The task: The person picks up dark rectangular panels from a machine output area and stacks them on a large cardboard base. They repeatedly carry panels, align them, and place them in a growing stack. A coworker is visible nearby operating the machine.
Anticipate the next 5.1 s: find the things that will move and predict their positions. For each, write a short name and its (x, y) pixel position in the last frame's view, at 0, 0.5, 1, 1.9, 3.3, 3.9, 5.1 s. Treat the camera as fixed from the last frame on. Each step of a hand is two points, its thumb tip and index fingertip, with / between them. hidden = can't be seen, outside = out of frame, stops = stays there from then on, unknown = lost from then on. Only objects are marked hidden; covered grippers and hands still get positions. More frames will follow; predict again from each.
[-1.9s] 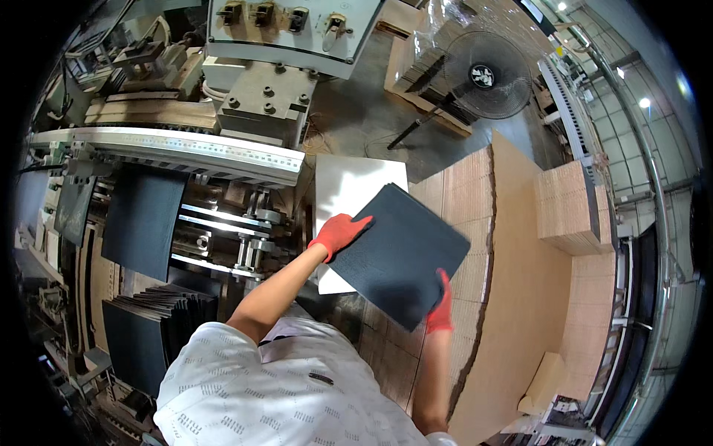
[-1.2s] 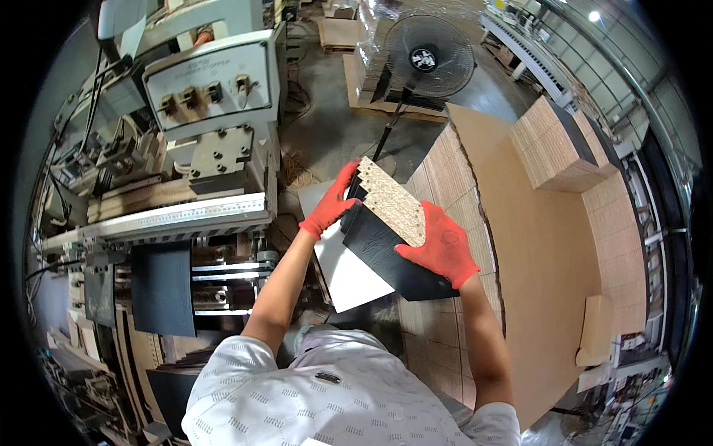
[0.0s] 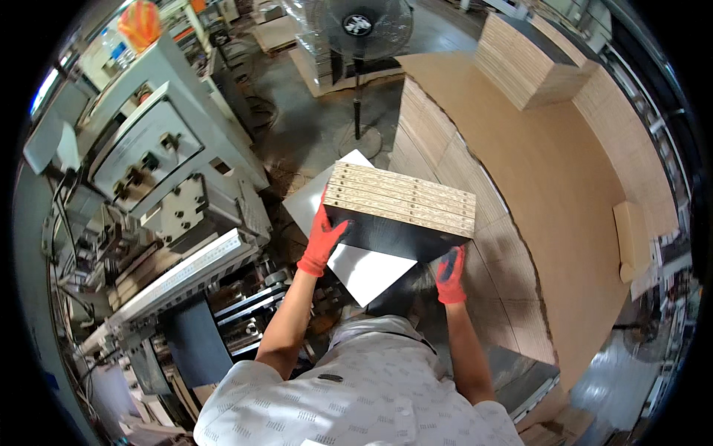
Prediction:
stack of dark chipboard panels: (399, 214) (395, 214) (386, 216) (520, 168) (540, 38) (536, 37) (540, 31)
left hand: (350, 225)/(331, 190) (331, 220)/(328, 201) (315, 220)/(318, 205) (452, 152)/(450, 145) outside outside outside
right hand: (441, 260)/(455, 247) (435, 252)/(456, 228) (429, 264)/(441, 212) (565, 150)/(545, 146) (570, 63)/(567, 67) (568, 54)/(566, 66) (576, 44)/(573, 49)

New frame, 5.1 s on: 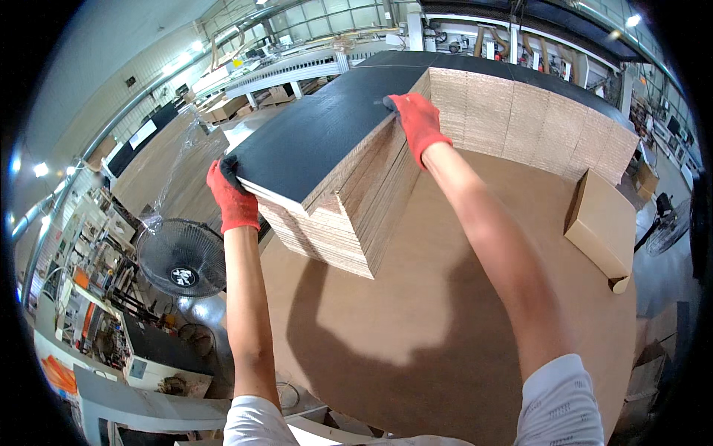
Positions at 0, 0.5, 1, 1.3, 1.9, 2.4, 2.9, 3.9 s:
dark rectangular panel: (312, 143) (281, 276) (305, 331) (313, 314) (310, 310) (314, 307) (314, 305) (319, 303)
left hand: (229, 160)/(227, 154) (195, 302)/(192, 278) (247, 348)/(236, 338) (252, 335)/(239, 326) (222, 319)/(222, 308) (271, 282)/(274, 269) (289, 250)/(292, 236) (262, 209)/(248, 196)
right hand: (388, 97)/(392, 106) (361, 249)/(380, 223) (362, 308)/(369, 293) (372, 296)/(380, 278) (343, 342)/(353, 336) (342, 330)/(358, 319) (361, 298)/(374, 287) (370, 293)/(375, 289)

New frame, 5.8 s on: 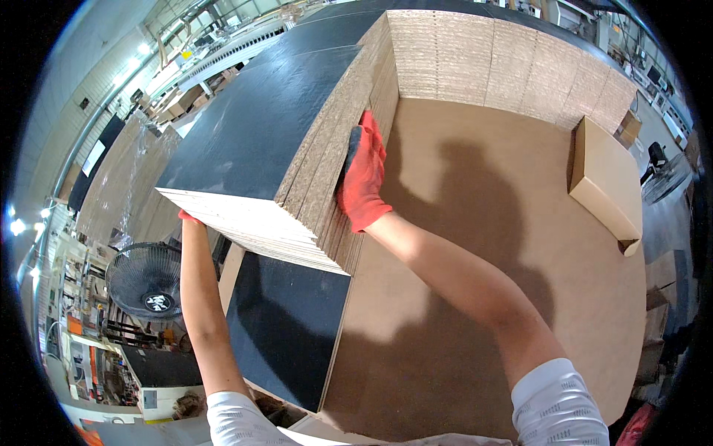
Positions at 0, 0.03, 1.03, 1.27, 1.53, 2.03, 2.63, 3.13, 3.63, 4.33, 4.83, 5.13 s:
stack of dark chipboard panels: (265, 139) (265, 139) (253, 134) (250, 130) (235, 137) (235, 137) (235, 137) (235, 137) (235, 137) (235, 137) hidden hidden
left hand: (184, 177)/(196, 164) (184, 177)/(197, 164) (189, 179)/(200, 167) (193, 176)/(204, 164) (198, 176)/(210, 163) (176, 204)/(196, 182) (145, 200)/(148, 185) (155, 292)/(165, 263) (195, 391)/(191, 373) (223, 341)/(218, 333) stops
right hand: (353, 137)/(368, 116) (356, 136)/(369, 116) (361, 112)/(362, 103) (360, 111)/(362, 105) (363, 113)/(364, 105) (386, 72)/(362, 81) (455, 146)/(444, 148) (551, 266)/(533, 250) (471, 329)/(451, 305) (348, 386)/(348, 372) (335, 386)/(343, 375) (335, 384)/(346, 374)

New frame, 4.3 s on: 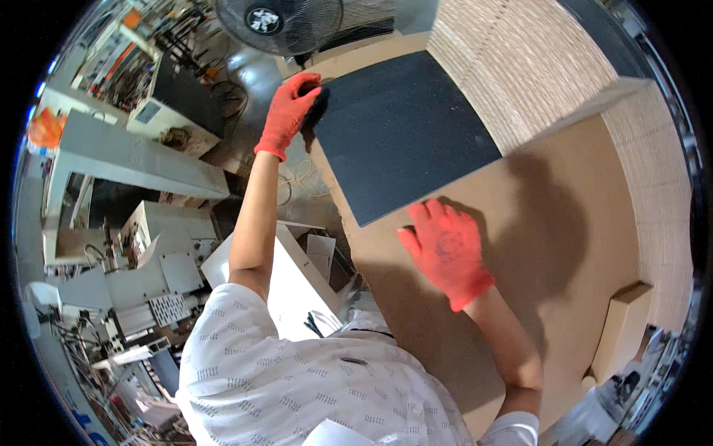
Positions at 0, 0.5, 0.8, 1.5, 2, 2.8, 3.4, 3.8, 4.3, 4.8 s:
left hand: (318, 89)/(319, 79) (321, 88)/(322, 79) (319, 87)/(322, 78) (307, 101)/(305, 91) (303, 98)/(303, 90) stops
right hand: (407, 231)/(422, 221) (395, 220)/(414, 218) (398, 219)/(417, 220) (497, 177)/(503, 183) (499, 165)/(504, 167) (498, 166)/(504, 170) (498, 165)/(504, 169) (496, 165)/(503, 168) (497, 165)/(504, 170) (493, 182)/(498, 177)

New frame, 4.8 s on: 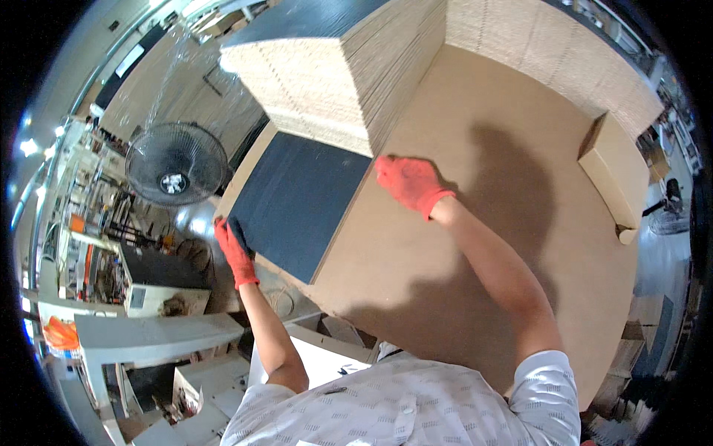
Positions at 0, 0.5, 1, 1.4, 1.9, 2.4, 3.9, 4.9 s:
left hand: (230, 222)/(229, 217) (219, 226)/(216, 217) (217, 235)/(205, 234) (265, 379)/(243, 374) outside outside outside outside
right hand: (385, 178)/(387, 172) (506, 317)/(511, 289) (526, 342)/(539, 311) (542, 381)/(545, 357) (557, 384)/(552, 375) (483, 415)/(481, 412) outside outside

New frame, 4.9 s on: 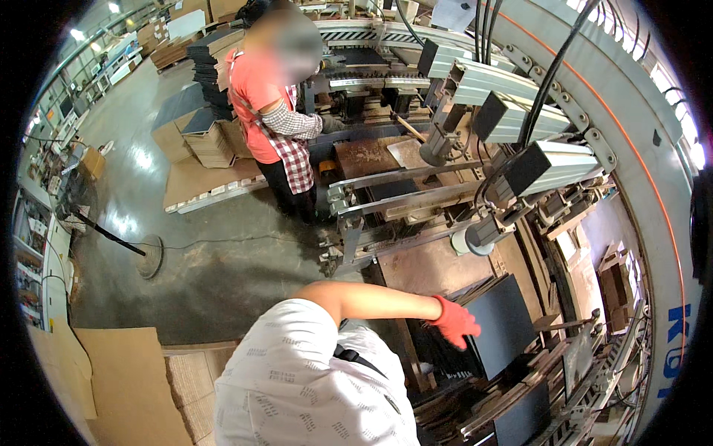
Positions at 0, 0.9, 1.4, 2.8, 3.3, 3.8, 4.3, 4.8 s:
dark rectangular panel: (521, 417) (521, 417) (521, 417) (521, 417) (509, 415) (488, 425) outside outside
left hand: (460, 348)/(474, 335) (486, 310)/(484, 294) (473, 307)/(463, 286) (466, 303)/(459, 295) (463, 300)/(459, 293) (463, 301)/(456, 295) (462, 303)/(458, 297) (469, 312)/(458, 300)
right hand: (435, 426)/(434, 432) (440, 417)/(438, 423) (435, 425)/(432, 431) (483, 445)/(477, 442) (485, 419)/(481, 415) outside/(461, 437) outside outside

